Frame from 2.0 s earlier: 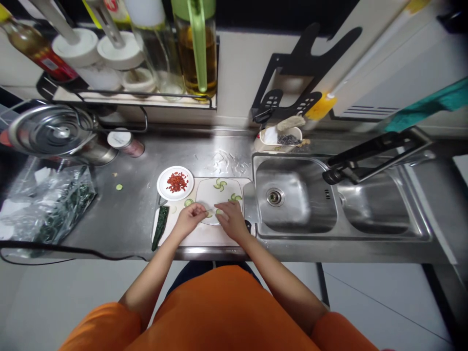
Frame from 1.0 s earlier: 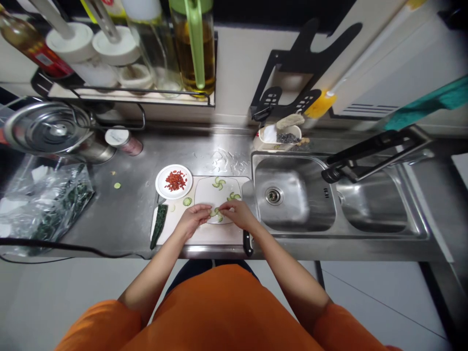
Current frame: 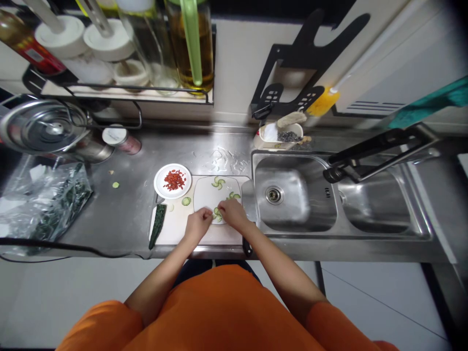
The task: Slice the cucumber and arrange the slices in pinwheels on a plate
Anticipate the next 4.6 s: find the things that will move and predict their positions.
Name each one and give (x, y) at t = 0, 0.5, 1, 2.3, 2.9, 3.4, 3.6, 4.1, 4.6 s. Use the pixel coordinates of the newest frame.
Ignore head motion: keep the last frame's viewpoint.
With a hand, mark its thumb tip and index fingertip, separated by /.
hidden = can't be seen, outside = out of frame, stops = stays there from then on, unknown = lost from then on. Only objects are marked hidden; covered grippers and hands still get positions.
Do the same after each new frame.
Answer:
thin cucumber slice: hidden hidden hidden hidden hidden (186, 201) (186, 201) (196, 204) (202, 207)
left hand: (210, 216)/(212, 215) (210, 216)/(213, 217) (211, 217)/(214, 217) (212, 224)/(217, 219) (208, 222)/(214, 217) (183, 205)/(183, 199) (184, 204)/(183, 201) (196, 206)/(194, 205) (200, 202)/(205, 206)
right hand: (222, 208)/(219, 210) (222, 208)/(220, 210) (221, 208)/(221, 211) (228, 216)/(223, 215) (228, 215)/(224, 215) (225, 221)/(221, 220) (224, 222)/(220, 221) (212, 208)/(207, 204) (206, 207)/(203, 208)

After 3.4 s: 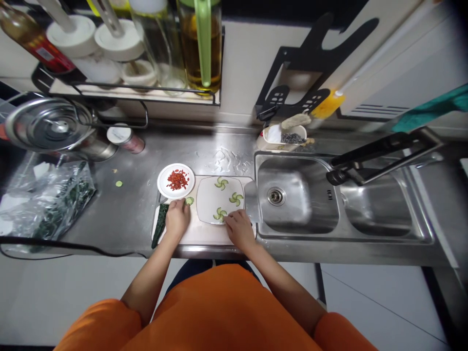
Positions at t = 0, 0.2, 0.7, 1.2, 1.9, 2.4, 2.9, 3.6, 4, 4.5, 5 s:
thin cucumber slice: (189, 201) (189, 201) (199, 204) (206, 207) (204, 205) (204, 199) stops
left hand: (186, 205)/(186, 199) (187, 204)/(186, 200) (200, 206)/(197, 206) (204, 202)/(208, 206) (201, 202)/(200, 197) (196, 200)/(196, 195) (196, 199)/(198, 194) (197, 204)/(200, 199) (205, 212)/(205, 202) (206, 212)/(205, 202) (187, 206)/(186, 197)
right hand: (228, 221)/(224, 220) (227, 222)/(223, 222) (215, 208)/(210, 205) (210, 207)/(206, 208) (210, 204)/(211, 207) (212, 196)/(211, 199) (210, 193)/(212, 196) (214, 197)/(214, 198) (215, 206)/(209, 199) (215, 205)/(209, 197) (218, 206)/(213, 201)

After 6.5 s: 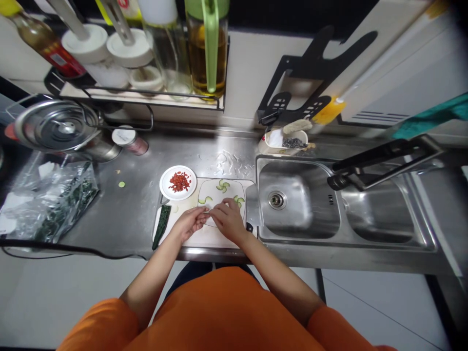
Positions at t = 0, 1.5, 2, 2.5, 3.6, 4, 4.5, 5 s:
thin cucumber slice: (208, 213) (206, 200) stops
left hand: (206, 207)/(208, 209) (202, 196)/(206, 195) (202, 196)/(207, 194) (202, 196)/(206, 193) (201, 196)/(205, 194) (183, 197)/(185, 195) (178, 190)/(177, 188) (179, 193)/(179, 192)
right hand: (214, 213)/(210, 213) (212, 202)/(210, 204) (212, 202)/(211, 204) (211, 202)/(212, 202) (213, 206)/(211, 208) (221, 212)/(219, 216) (225, 220)/(223, 223) (225, 221)/(223, 224)

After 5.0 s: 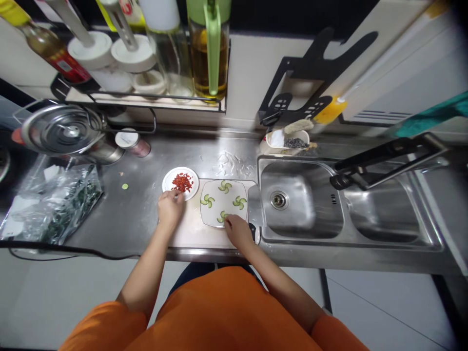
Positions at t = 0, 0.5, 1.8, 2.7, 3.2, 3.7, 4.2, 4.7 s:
small red chili piece: (177, 192) (206, 201) (210, 201) (210, 202) (210, 202) hidden hidden hidden
left hand: (181, 194)/(181, 193) (205, 203)/(206, 203) (207, 201)/(207, 202) (207, 202)/(208, 201) (207, 203)/(208, 201) (201, 204)/(201, 201) (178, 193)/(177, 188) (180, 192)/(180, 189)
right hand: (227, 221)/(225, 225) (225, 219)/(224, 222) (218, 205)/(214, 200) (216, 205)/(210, 201) (216, 205)/(210, 201) (217, 205)/(211, 200) (222, 209)/(216, 206) (223, 210)/(218, 208)

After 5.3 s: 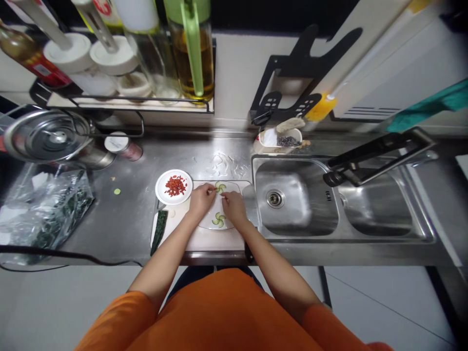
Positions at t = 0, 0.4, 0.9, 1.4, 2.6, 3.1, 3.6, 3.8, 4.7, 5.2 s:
left hand: (212, 191)/(215, 190) (217, 190)/(219, 189) (218, 190)/(220, 188) (218, 189)/(219, 188) (217, 187)/(218, 188) (218, 189)/(220, 190) (217, 189)/(220, 189) (216, 189)/(218, 188) (186, 194)/(187, 191) (170, 188)/(171, 184)

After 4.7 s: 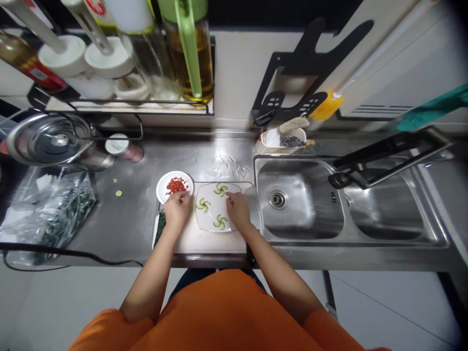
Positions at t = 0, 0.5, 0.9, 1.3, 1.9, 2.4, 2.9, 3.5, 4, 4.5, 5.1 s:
small red chili piece: hidden hidden (171, 191) (174, 195) (231, 204) (235, 206) (237, 207) (236, 206) (236, 206) (236, 206) hidden
left hand: (187, 196)/(188, 193) (170, 191)/(171, 186) (171, 193)/(170, 191) (173, 194)/(173, 195) (232, 203)/(230, 208) (236, 204)/(234, 207) stops
right hand: (230, 199)/(225, 194) (229, 206)/(224, 202) (230, 208)/(225, 203) (233, 209)/(228, 205) (246, 211)/(240, 207) (245, 210)/(239, 205) (244, 208)/(239, 204) (243, 208)/(236, 204) (243, 209)/(236, 204) (244, 205)/(240, 205) (240, 201)/(240, 205)

